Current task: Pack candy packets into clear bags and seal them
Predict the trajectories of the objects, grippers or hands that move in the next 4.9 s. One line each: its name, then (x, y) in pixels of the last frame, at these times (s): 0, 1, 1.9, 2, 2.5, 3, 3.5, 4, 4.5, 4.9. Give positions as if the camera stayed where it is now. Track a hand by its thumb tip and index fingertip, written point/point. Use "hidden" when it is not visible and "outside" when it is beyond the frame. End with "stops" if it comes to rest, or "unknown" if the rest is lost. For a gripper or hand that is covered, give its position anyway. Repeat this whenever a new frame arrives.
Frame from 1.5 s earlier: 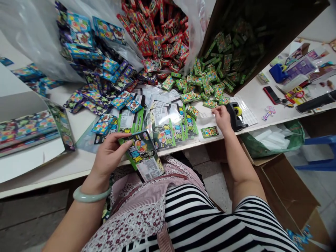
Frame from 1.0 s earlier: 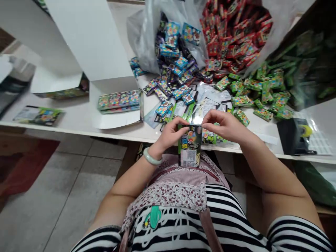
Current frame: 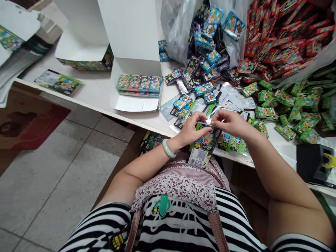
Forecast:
filled clear candy bag with printed card: (204, 146) (140, 82) (138, 79) stops
clear bag with green and black card: (225, 125) (225, 125) (225, 125) (225, 125) (231, 119) (219, 119) (217, 118) (207, 140) (205, 150) (206, 150)
left hand: (210, 127)/(205, 121) (144, 90)/(150, 80) (213, 146)/(217, 129) (213, 146)/(218, 130) (217, 118)/(221, 115) (202, 122)/(206, 114) (206, 123)/(208, 121) (206, 120)/(207, 106) (203, 125)/(202, 128) (207, 125)/(207, 123)
right hand: (209, 123)/(212, 123) (211, 133)/(211, 133) (218, 121)/(225, 107) (220, 120)/(226, 108) (238, 115)/(241, 117) (222, 114)/(219, 116) (224, 124)/(226, 127) (218, 140)/(220, 128) (223, 133)/(220, 134) (223, 132)/(223, 129)

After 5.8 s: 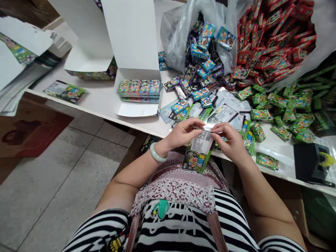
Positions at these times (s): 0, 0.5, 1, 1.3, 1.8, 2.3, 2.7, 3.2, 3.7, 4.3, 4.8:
left hand: (202, 132)/(203, 129) (199, 129)/(200, 128) (199, 127)/(197, 125) (199, 127)/(197, 124) (199, 127)/(197, 125) (200, 126)/(198, 124) (201, 126)/(198, 124) (201, 126)/(199, 124) (206, 128)/(204, 126) stops
right hand: (213, 134)/(213, 135) (236, 137)/(236, 131) (276, 154)/(271, 146) (275, 159)/(272, 148) (275, 143)/(271, 139) (267, 136)/(265, 135) (267, 136)/(267, 136) (276, 136)/(275, 137) (264, 129)/(264, 131) (203, 126)/(207, 127) (205, 124)/(207, 126)

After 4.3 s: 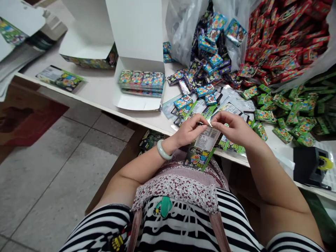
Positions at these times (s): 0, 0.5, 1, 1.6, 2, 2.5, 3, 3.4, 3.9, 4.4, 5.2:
clear bag with green and black card: (203, 147) (204, 147) (205, 149) (197, 117) (201, 122) (200, 122) (201, 122) (201, 121) (203, 129) (202, 130) (204, 131)
green candy packet: (260, 131) (260, 131) (260, 131) (260, 131) (260, 133) (255, 128) (240, 127) (238, 129) (232, 141) (230, 144) (230, 139)
left hand: (206, 126)/(207, 127) (212, 127)/(206, 125) (213, 132)/(216, 127) (183, 115)/(179, 104) (190, 128)/(192, 115) (201, 134)/(207, 118) (201, 133)/(210, 118) (202, 133)/(208, 109) (201, 141)/(212, 116) (201, 142)/(212, 118) (202, 147)/(213, 123)
right hand: (209, 124)/(213, 126) (211, 122)/(212, 124) (207, 128)/(207, 127) (259, 134)/(262, 130) (257, 138)/(261, 133) (257, 129)/(254, 126) (249, 133)/(239, 128) (230, 133)/(238, 120) (229, 148)/(224, 134) (228, 151)/(223, 137) (225, 150)/(222, 132)

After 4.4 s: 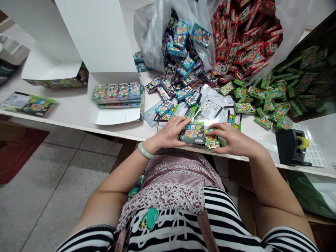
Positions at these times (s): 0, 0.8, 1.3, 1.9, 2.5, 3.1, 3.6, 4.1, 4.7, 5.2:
clear bag with green and black card: (185, 132) (186, 134) (187, 131) (187, 129) (185, 132) (178, 127) (177, 119) (169, 110) stops
green candy packet: (212, 141) (211, 137) (215, 132) (208, 131) hidden hidden hidden (170, 94) (170, 92) (169, 95)
left hand: (187, 144)/(192, 119) (187, 149)/(194, 124) (189, 144)/(191, 120) (189, 143)/(191, 120) (188, 145)/(190, 123) (182, 140)/(181, 116) (174, 134)/(179, 112) (158, 108)/(174, 102) (158, 106)/(174, 99) (158, 102)/(177, 100)
right hand: (212, 148)/(205, 136) (210, 148)/(204, 131) (205, 136)/(205, 119) (204, 131)/(206, 126) (200, 132)/(203, 124) (210, 115)/(209, 114) (224, 73)/(229, 61) (219, 30)/(222, 24) (215, 51)/(213, 47) (230, 54)/(232, 47)

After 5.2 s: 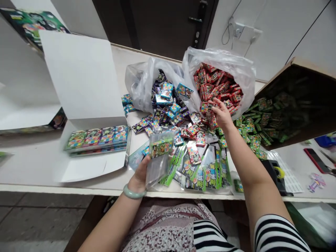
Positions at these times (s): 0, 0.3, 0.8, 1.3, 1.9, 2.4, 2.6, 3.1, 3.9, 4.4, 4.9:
clear bag with green and black card: (160, 158) (158, 156) (160, 154) (158, 159) (176, 172) (178, 178) (179, 179) (178, 178) (132, 168) (130, 170) (128, 172)
green candy packet: (162, 148) (160, 147) (161, 146) (158, 160) hidden hidden hidden hidden (134, 171) (130, 174) (129, 176)
red candy packet: (208, 108) (203, 120) (215, 152) (215, 170) (216, 177) (204, 178) (206, 179) (179, 170) (129, 154) (127, 158) (125, 160)
left hand: (150, 154)/(168, 145) (148, 155)/(165, 148) (149, 156)/(167, 147) (153, 181)/(160, 151) (178, 190)/(180, 161) (180, 196)/(184, 165) (182, 197)/(185, 166) (182, 194)/(182, 164) (107, 169)/(147, 150) (100, 172)/(143, 154) (99, 173)/(142, 155)
right hand: (210, 105)/(211, 98) (208, 114)/(208, 112) (223, 154)/(222, 148) (217, 174)/(214, 167) (218, 188)/(213, 167) (207, 187)/(200, 169) (207, 190)/(201, 172) (196, 184)/(192, 169) (174, 137)/(171, 135) (161, 128)/(161, 126) (162, 127)/(162, 126)

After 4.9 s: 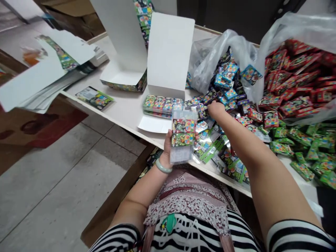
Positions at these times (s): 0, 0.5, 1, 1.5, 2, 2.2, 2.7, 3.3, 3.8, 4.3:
clear bag with green and black card: (183, 136) (182, 136) (185, 136) (199, 143) (199, 151) (202, 156) (203, 153) (201, 152) (198, 150) (207, 155)
purple candy packet: hidden (218, 109) (230, 145) (231, 157) (237, 162) (233, 165) (230, 161) hidden hidden hidden
blue candy packet: hidden hidden (227, 127) (227, 127) (227, 127) (227, 127) (227, 127) (225, 125) (241, 134) (258, 163)
left hand: (169, 127)/(194, 127) (169, 127)/(192, 125) (175, 132)/(192, 126) (199, 161)/(202, 135) (198, 166)/(206, 143) (200, 171)/(211, 148) (205, 169)/(211, 144) (202, 168)/(207, 142) (198, 165)/(202, 140) (207, 171)/(214, 147)
right hand: (211, 109)/(210, 109) (222, 106)/(219, 105) (243, 139)/(241, 137) (226, 165)/(224, 150) (240, 171)/(233, 152) (238, 176)/(225, 159) (224, 167)/(220, 152) (221, 131)/(230, 125) (245, 141)/(244, 136) (251, 167)/(254, 154)

